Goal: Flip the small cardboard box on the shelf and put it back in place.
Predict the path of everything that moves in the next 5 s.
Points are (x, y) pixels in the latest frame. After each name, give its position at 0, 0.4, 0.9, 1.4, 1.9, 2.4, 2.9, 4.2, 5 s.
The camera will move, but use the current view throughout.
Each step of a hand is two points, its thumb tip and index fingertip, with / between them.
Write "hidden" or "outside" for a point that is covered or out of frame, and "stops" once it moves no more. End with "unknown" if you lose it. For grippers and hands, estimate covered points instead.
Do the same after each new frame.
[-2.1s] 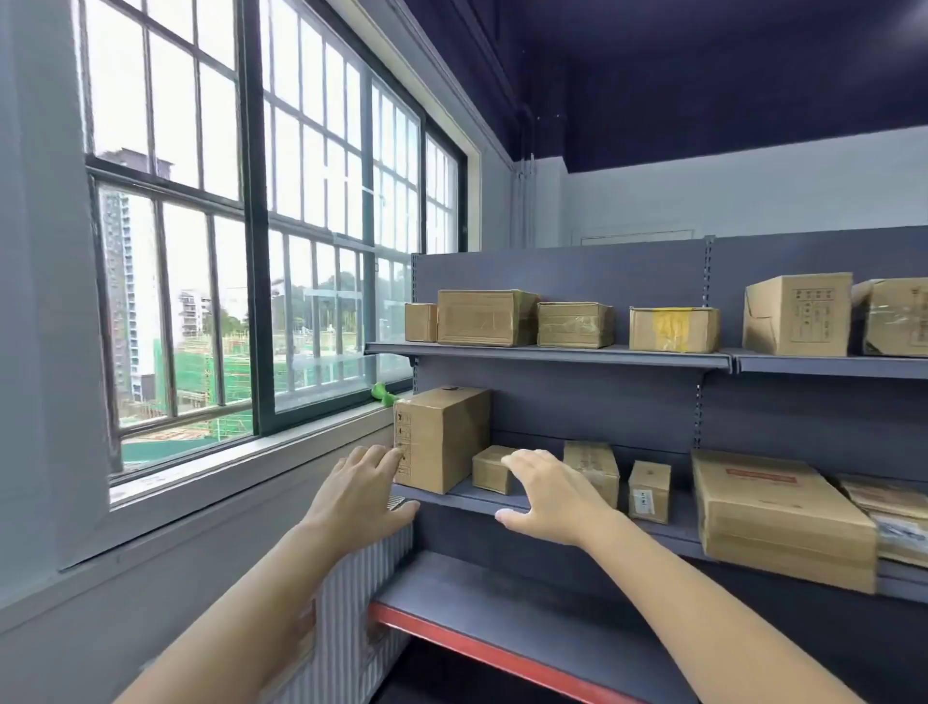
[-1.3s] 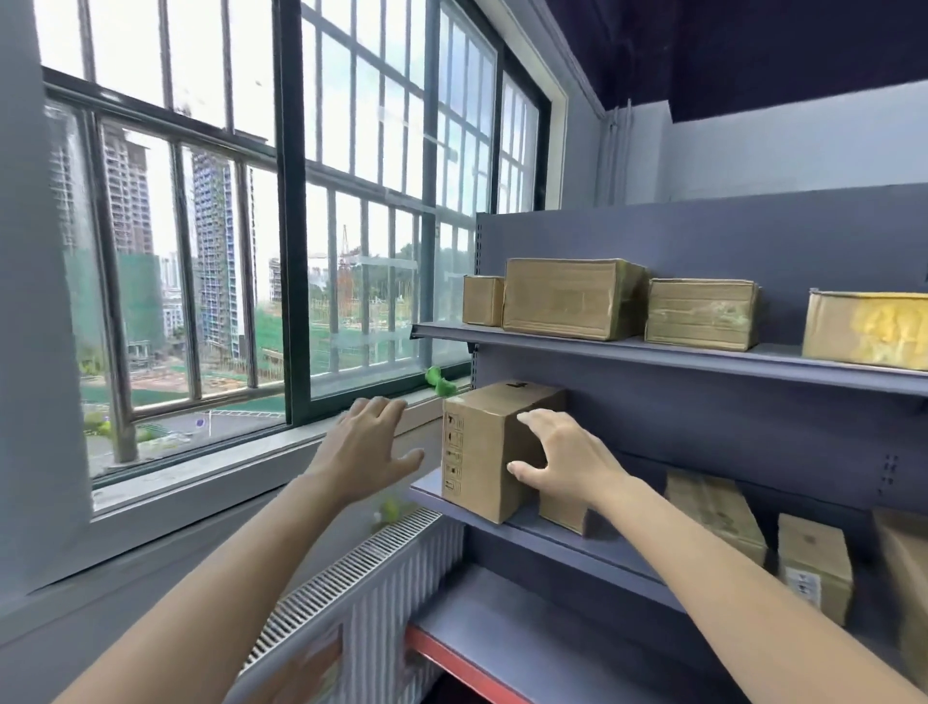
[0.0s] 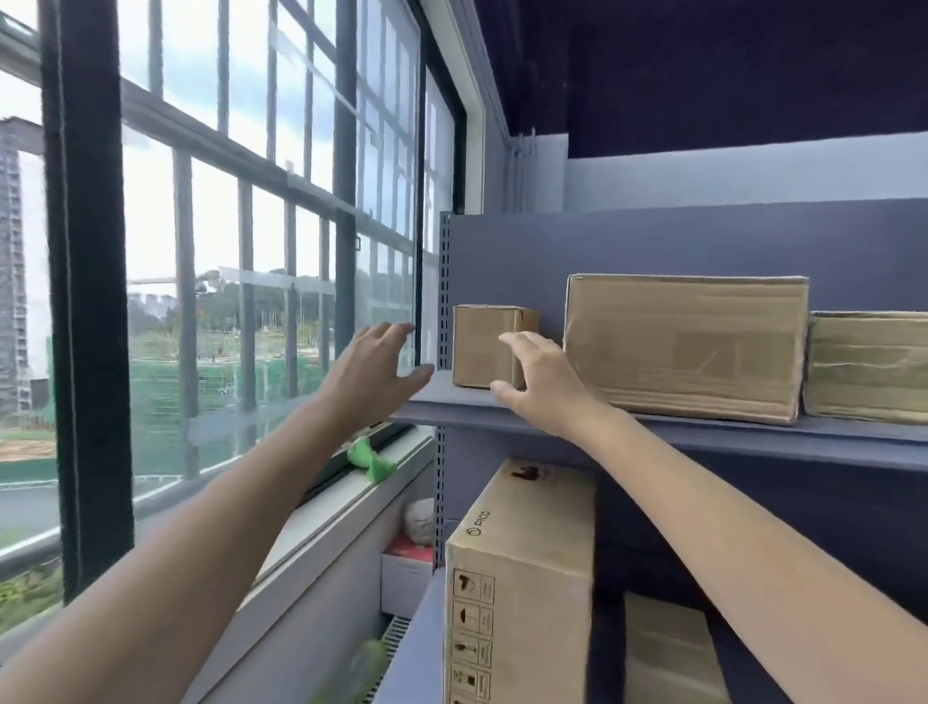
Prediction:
small cardboard box with white label: (490, 345) (490, 345) (489, 347) (473, 315) (475, 311) (465, 325) (436, 365) (451, 360) (462, 355)
left hand: (430, 363)/(409, 319) (438, 343)/(426, 308) (464, 359)/(451, 359) (458, 310)/(456, 314) (466, 284)/(465, 242) (450, 326)/(464, 238) (433, 342)/(470, 286) (425, 371)/(409, 301) (449, 360)/(427, 299)
right hand: (490, 382)/(500, 333) (488, 358)/(511, 315) (497, 364)/(516, 361) (486, 310)/(491, 311) (484, 258)/(502, 246) (480, 291)/(507, 262) (498, 356)/(486, 312) (482, 366)/(490, 302) (491, 356)/(500, 298)

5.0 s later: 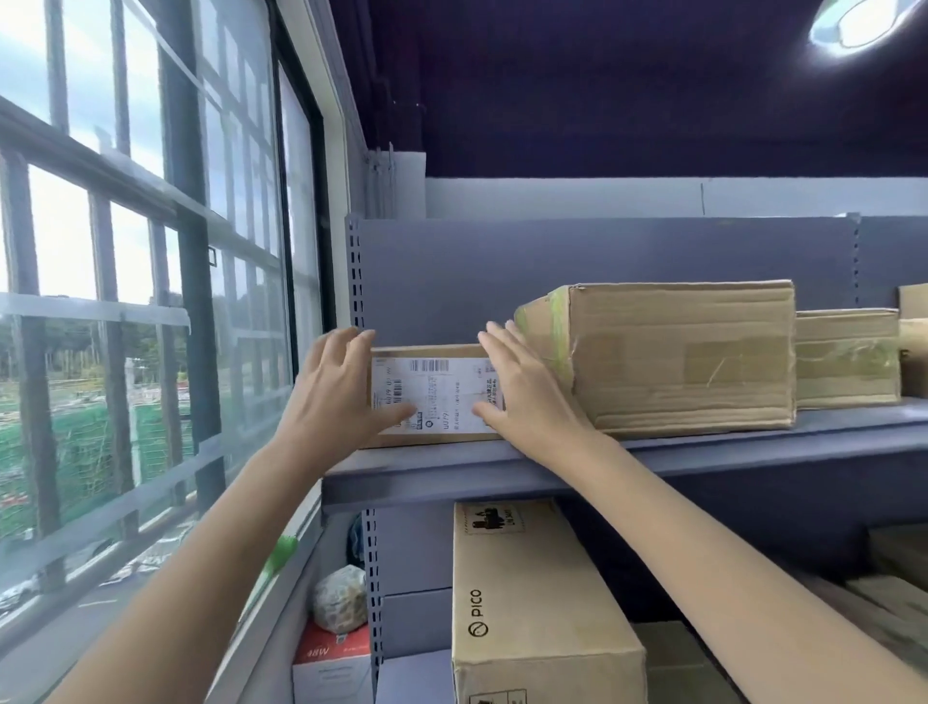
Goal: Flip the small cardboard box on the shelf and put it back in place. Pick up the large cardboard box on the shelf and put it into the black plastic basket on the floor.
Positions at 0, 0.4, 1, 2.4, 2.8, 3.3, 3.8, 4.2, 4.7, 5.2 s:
large cardboard box with handwriting: (664, 359) (664, 359) (666, 361) (830, 222) (800, 261) (759, 277) (729, 274) (913, 208) outside hidden
left hand: (413, 403)/(371, 325) (552, 366)/(534, 300) (616, 390)/(562, 360) (715, 256)/(672, 185) (720, 208)/(677, 131) (719, 205)/(629, 141) (714, 424)/(643, 363) (850, 429)/(760, 353) outside unknown
right hand: (473, 392)/(476, 317) (693, 322)/(719, 252) (751, 401)/(748, 369) outside outside (880, 322)/(874, 274) (862, 351)/(828, 346) outside unknown

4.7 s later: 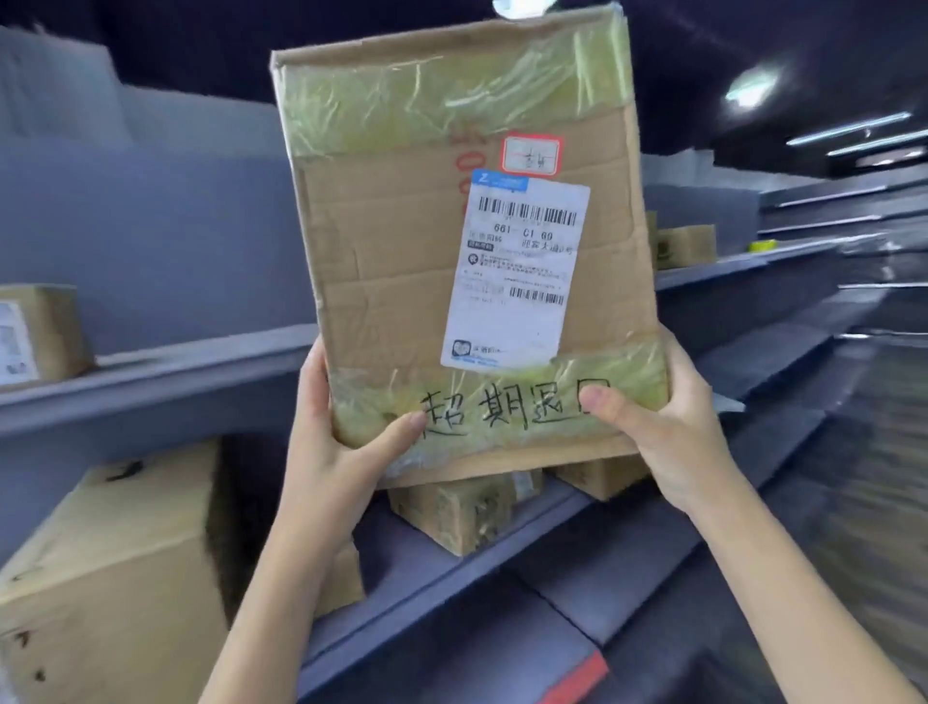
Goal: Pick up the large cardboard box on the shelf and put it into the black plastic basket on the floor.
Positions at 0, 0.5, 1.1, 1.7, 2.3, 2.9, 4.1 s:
large cardboard box with handwriting: (478, 250) outside (830, 492) (717, 600) outside outside outside
left hand: (428, 420)/(357, 320) (924, 578)/(812, 456) (831, 586)/(761, 525) (744, 670)/(681, 646) outside outside outside
right hand: (582, 397)/(612, 306) outside (927, 580)/(926, 521) (791, 652)/(773, 618) outside outside outside

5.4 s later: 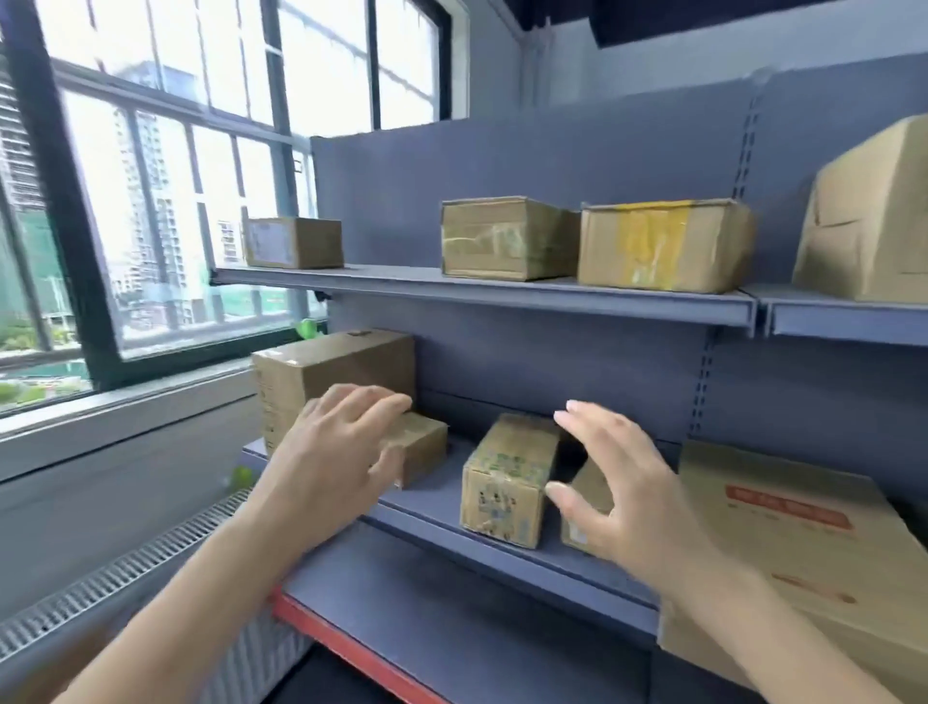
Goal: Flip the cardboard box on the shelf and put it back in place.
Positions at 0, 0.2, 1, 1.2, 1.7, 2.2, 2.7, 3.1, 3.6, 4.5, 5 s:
medium cardboard box with clear tape: (509, 238) (509, 238) (509, 238) (509, 238) (506, 252) (407, 200) (402, 178) (374, 142) (365, 175) (375, 186) (361, 170)
left hand: (398, 442)/(401, 410) (323, 393)/(331, 371) (338, 249)/(353, 241) (400, 213)/(407, 190) (477, 233)/(477, 199) (382, 222)/(359, 191) (338, 217)/(357, 200) (345, 208)/(345, 203) (329, 233)/(316, 181) (298, 257)/(323, 217) (313, 248)/(311, 219)
right hand: (548, 486)/(549, 413) (479, 412)/(476, 342) (485, 253)/(492, 194) (508, 216)/(524, 162) (498, 234)/(533, 197) (390, 207)/(414, 152) (386, 207)/(404, 184) (358, 220)/(370, 169) (346, 238)/(333, 197) (380, 246)/(380, 229) (357, 216)/(343, 189)

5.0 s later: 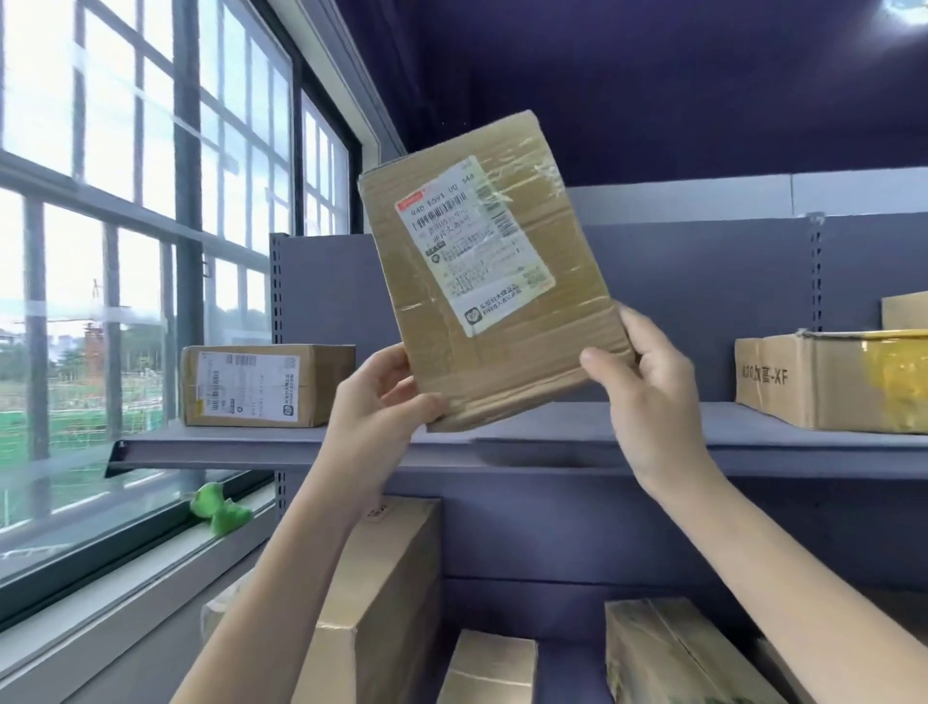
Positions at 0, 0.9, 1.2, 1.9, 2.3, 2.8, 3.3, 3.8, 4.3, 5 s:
medium cardboard box with clear tape: (493, 273) (456, 291) (433, 305) (443, 357) (451, 359) stops
cardboard box with yellow tape: (841, 380) (841, 380) (841, 380) (841, 380) (841, 380) (841, 380) (841, 380) (855, 384) (920, 276) (833, 382)
left hand: (443, 401)/(442, 350) (388, 258)/(320, 201) (360, 286)/(298, 269) (412, 405)/(399, 297) (430, 402)/(408, 318) (459, 380)/(443, 315) (769, 372)/(757, 301) (824, 411)/(788, 403) outside/(914, 122) outside/(884, 191)
right hand: (582, 346)/(570, 302) (552, 335)/(583, 274) (504, 372)/(526, 325) (501, 356)/(510, 268) (511, 357)/(517, 280) (586, 358)/(588, 281) outside outside outside outside

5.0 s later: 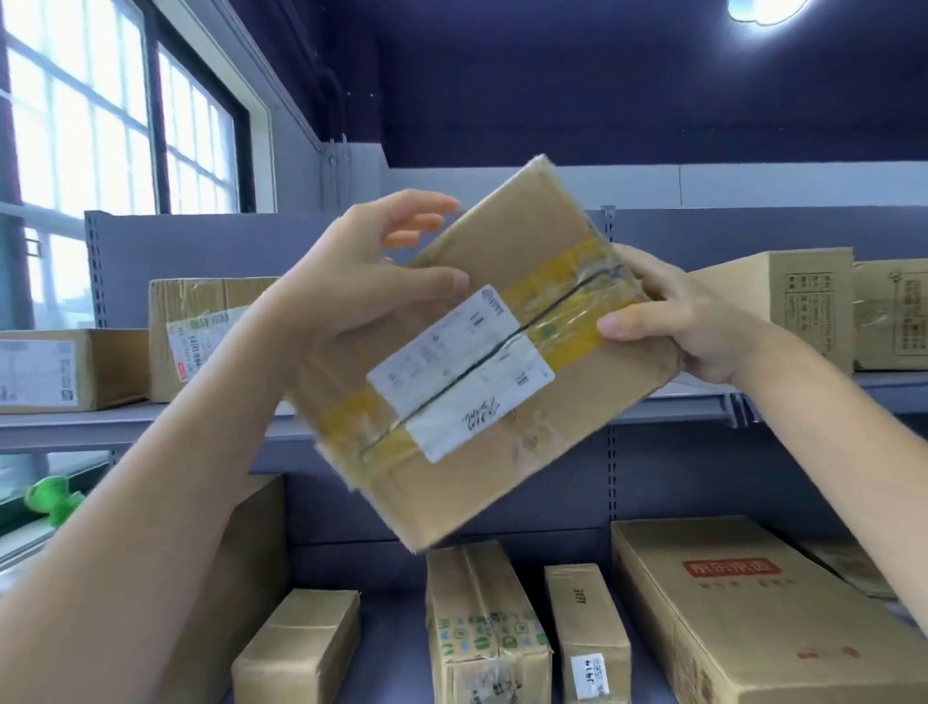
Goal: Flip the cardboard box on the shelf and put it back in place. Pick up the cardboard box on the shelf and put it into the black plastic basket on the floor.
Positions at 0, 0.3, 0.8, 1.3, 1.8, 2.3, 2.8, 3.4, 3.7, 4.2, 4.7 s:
cardboard box with yellow tape: (486, 353) (501, 286) (478, 322) (461, 325) stops
left hand: (472, 286)/(464, 203) (411, 321)/(366, 255) (427, 351)/(367, 276) (423, 355)/(366, 294) (417, 358)/(367, 299) (410, 360)/(366, 303) (493, 341)/(492, 289) outside outside (839, 377)/(814, 311) (809, 344)/(791, 284)
right hand: (601, 328)/(560, 262) (601, 308)/(588, 263) (538, 356)/(580, 265) (511, 369)/(556, 280) (512, 372)/(543, 290) (511, 374)/(545, 300) (619, 372)/(626, 318) outside outside outside (878, 347)/(879, 305)

